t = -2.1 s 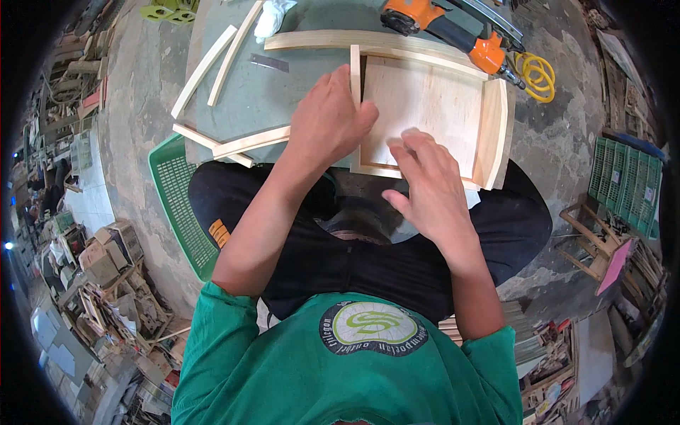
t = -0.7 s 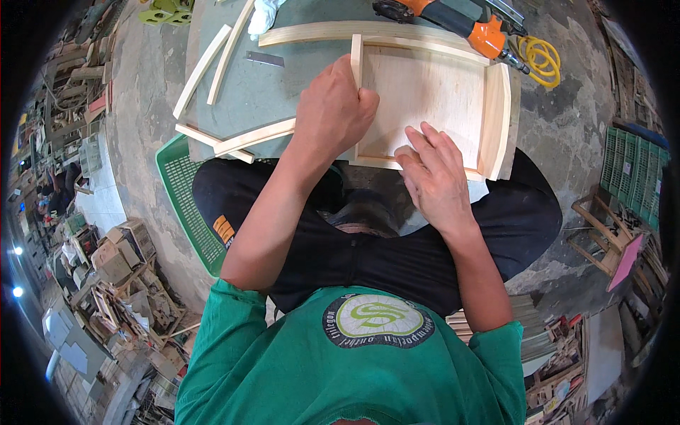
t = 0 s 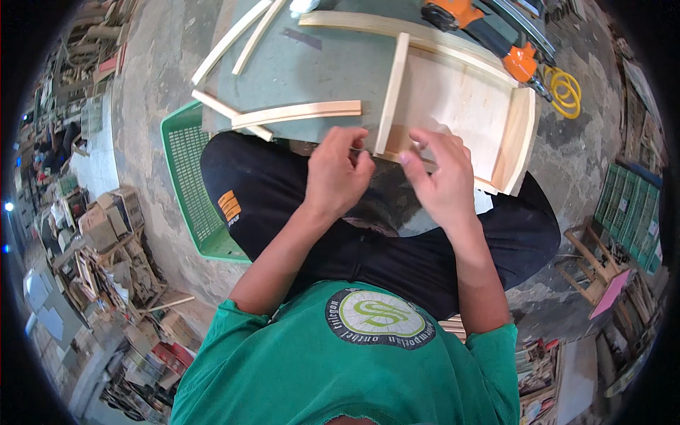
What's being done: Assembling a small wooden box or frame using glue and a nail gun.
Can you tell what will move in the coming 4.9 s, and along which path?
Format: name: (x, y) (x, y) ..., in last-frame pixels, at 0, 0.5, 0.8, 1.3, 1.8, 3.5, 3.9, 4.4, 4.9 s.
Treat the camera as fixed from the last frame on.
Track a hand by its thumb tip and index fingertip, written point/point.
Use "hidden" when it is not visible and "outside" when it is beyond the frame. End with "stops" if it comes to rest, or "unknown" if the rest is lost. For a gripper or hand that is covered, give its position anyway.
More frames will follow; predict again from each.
left hand: (365, 152)/(363, 134) (380, 162)/(378, 152) (376, 159)/(374, 152) (447, 193)/(458, 179) (452, 175)/(463, 169) (459, 171)/(478, 158) (460, 174)/(498, 141) stops
right hand: (404, 159)/(416, 136) (390, 136)/(397, 127) (394, 136)/(401, 124) (497, 197)/(509, 185) (482, 188)/(498, 183) (506, 194)/(508, 184) (478, 193)/(487, 177) (474, 204)/(487, 184) (482, 199)/(497, 182)

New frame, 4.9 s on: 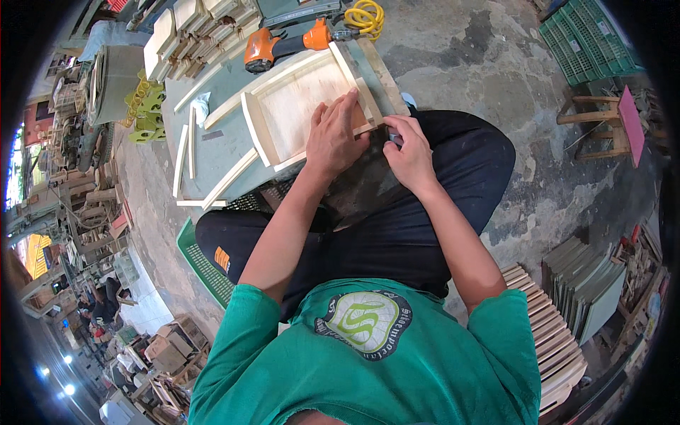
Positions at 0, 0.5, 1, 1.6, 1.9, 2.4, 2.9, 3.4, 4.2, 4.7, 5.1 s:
left hand: (364, 136)/(352, 89) (363, 136)/(351, 89) (366, 136)/(355, 88) (364, 136)/(354, 88) (364, 136)/(354, 87) (363, 136)/(353, 88) (359, 139)/(351, 117) (360, 138)/(354, 123) (363, 135)/(357, 117) (366, 136)/(354, 88) (367, 135)/(354, 88)

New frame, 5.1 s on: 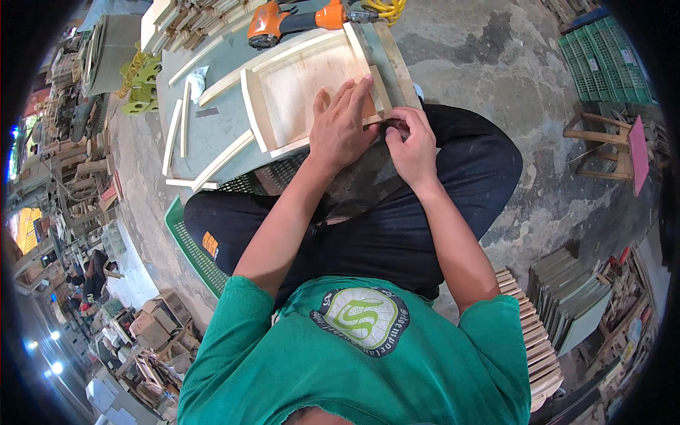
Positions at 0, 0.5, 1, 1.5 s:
orange and black nail gun: (297, 21) (297, 21) (297, 21) outside
right hand: (390, 134)/(388, 114) (420, 105)/(417, 90) (328, 21)/outside (338, 8)/outside

